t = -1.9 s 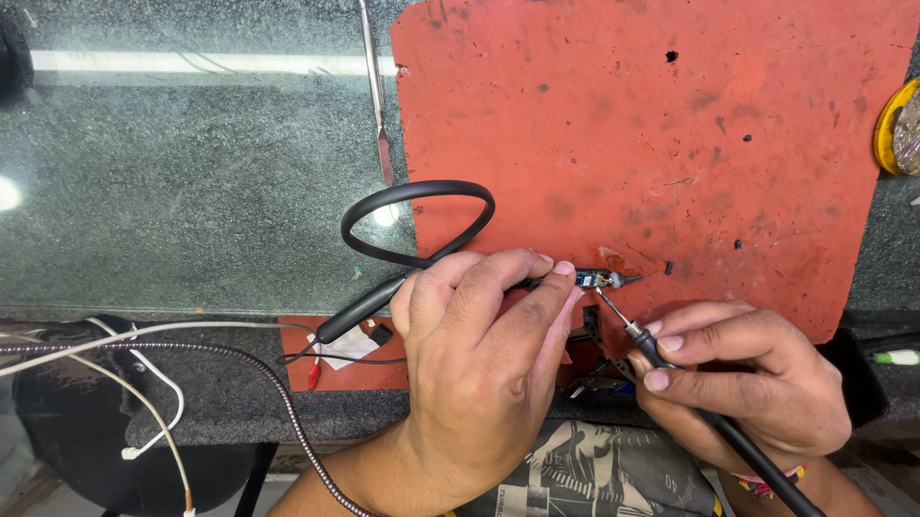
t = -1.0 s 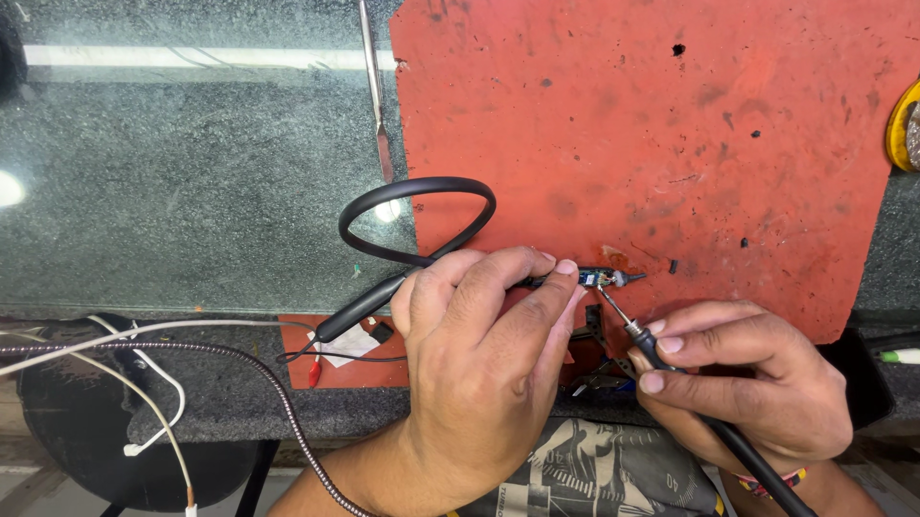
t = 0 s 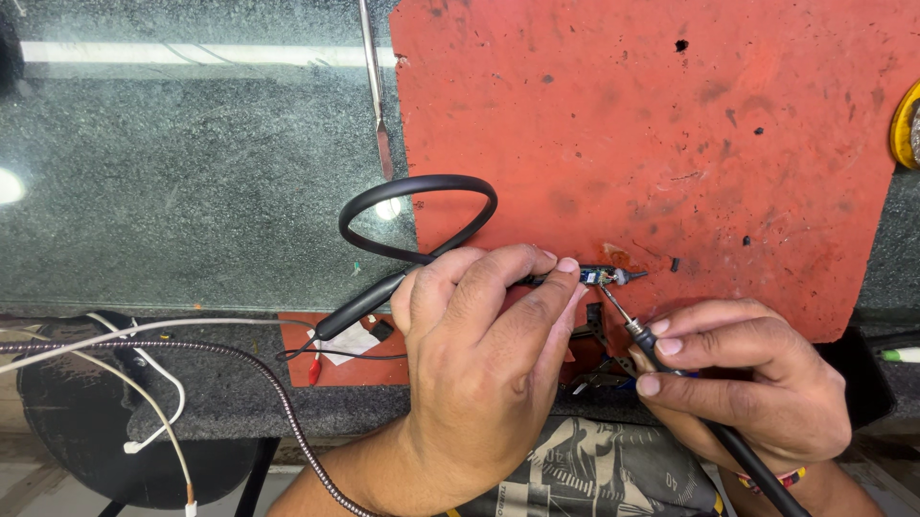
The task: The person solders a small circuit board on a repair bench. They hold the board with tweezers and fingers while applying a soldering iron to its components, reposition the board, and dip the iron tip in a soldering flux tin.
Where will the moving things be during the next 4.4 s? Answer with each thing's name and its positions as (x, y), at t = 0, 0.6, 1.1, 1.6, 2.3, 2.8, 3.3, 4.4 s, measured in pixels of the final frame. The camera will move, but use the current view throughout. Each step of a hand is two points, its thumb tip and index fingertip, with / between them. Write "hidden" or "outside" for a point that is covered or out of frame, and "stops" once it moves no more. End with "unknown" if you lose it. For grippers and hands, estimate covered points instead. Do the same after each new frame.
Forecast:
black neckband earphones with exposed circuit board: (589, 273) (592, 261) (549, 295) (559, 271) (564, 296) (552, 317) (543, 361) (600, 334)
black soldering iron: (690, 395) (704, 379) (697, 361) (734, 393) (671, 397) (684, 389) (783, 472) (820, 451)
curved metal tweezers: (598, 337) (598, 337) (598, 337) (579, 392) (611, 477) (498, 416) (509, 258) (568, 362)
right hand: (626, 372)/(653, 372) (642, 351)/(675, 360) (649, 332)/(676, 311) (668, 353)/(702, 340) (617, 335)/(650, 344) (641, 350)/(709, 350) (740, 445)/(789, 415) (760, 355)/(881, 387)

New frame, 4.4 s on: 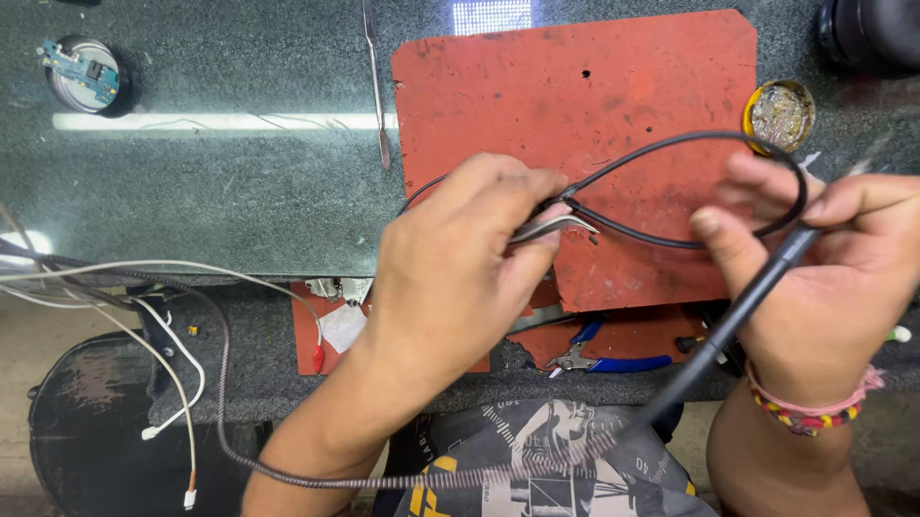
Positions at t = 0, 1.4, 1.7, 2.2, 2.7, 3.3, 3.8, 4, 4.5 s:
black neckband earphones with exposed circuit board: (563, 198) (534, 206) (517, 214) (510, 215) (509, 212) (504, 203) stops
black soldering iron: (762, 284) (621, 260) (687, 272) (639, 287) (601, 299) (578, 291) (573, 284) stops
curved metal tweezers: (539, 228) (489, 266) (484, 265) (469, 264) (466, 256) (458, 251) stops
left hand: (555, 229)/(557, 187) (499, 266)/(496, 222) (485, 275)/(485, 236) (473, 254)/(470, 223) (466, 254)/(465, 213) (465, 234)/(463, 205) (463, 231)/(463, 205) stops
right hand: (703, 214)/(797, 209) (577, 233)/(620, 228) (622, 247)/(649, 214) (789, 370)/(732, 273) (552, 282)/(568, 266) (522, 281)/(534, 261) (522, 276)/(529, 256) stops

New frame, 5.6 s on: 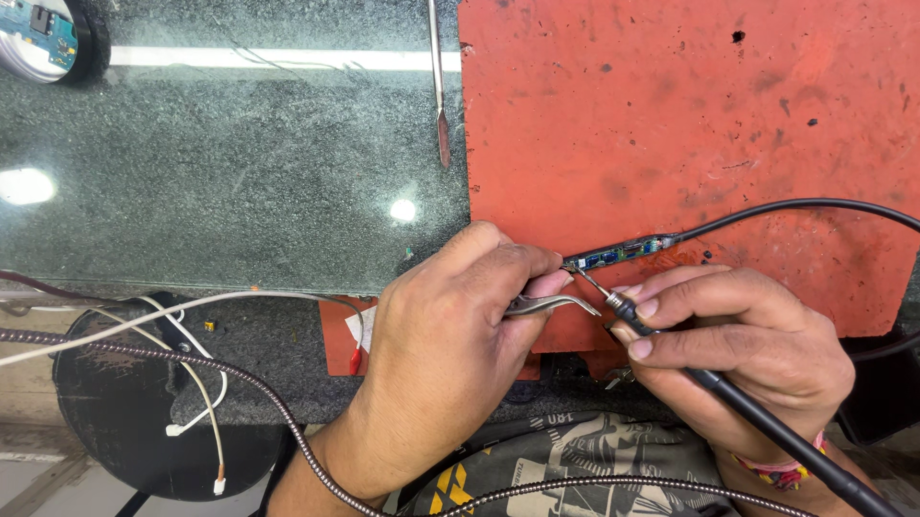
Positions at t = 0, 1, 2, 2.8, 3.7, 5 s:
black soldering iron: (704, 378) (697, 377) (695, 377) (694, 376) (691, 384) (686, 383)

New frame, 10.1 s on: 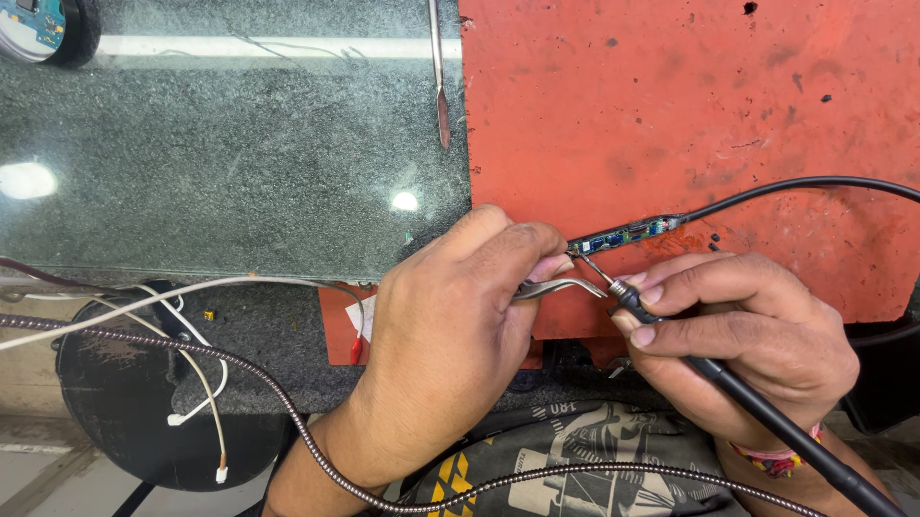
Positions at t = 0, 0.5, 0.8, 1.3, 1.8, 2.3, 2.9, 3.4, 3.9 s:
black soldering iron: (707, 368) (709, 364) (711, 369) (708, 367) (713, 370) (713, 367) (742, 365) (726, 354) (692, 370)
right hand: (618, 327)/(643, 318) (620, 321)/(645, 317) (622, 329)/(647, 321) (618, 325)/(646, 320) (620, 324)/(648, 326) (622, 323)/(649, 321) (649, 316)/(689, 320) (662, 302)/(694, 281) (623, 318)/(665, 303)

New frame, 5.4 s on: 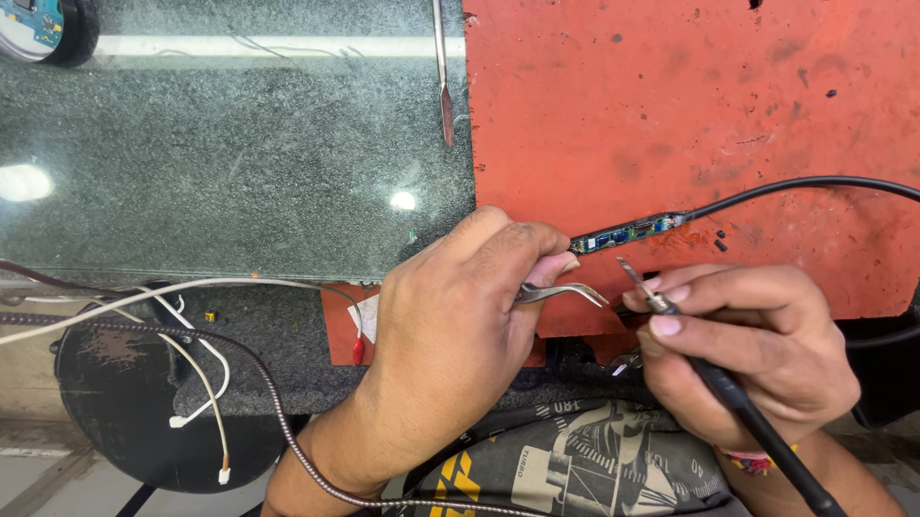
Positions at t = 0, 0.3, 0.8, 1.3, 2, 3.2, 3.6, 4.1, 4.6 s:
black soldering iron: (719, 382) (690, 372) (680, 375) (678, 376) (677, 376) (674, 373) (675, 376) (675, 374) (694, 374)
right hand: (639, 323)/(670, 314) (621, 319)/(662, 316) (609, 319)/(640, 312) (603, 323)/(635, 313) (603, 322)/(636, 314) (603, 320)/(636, 311) (604, 319)/(636, 313) (602, 318)/(633, 311) (623, 313)/(665, 315)

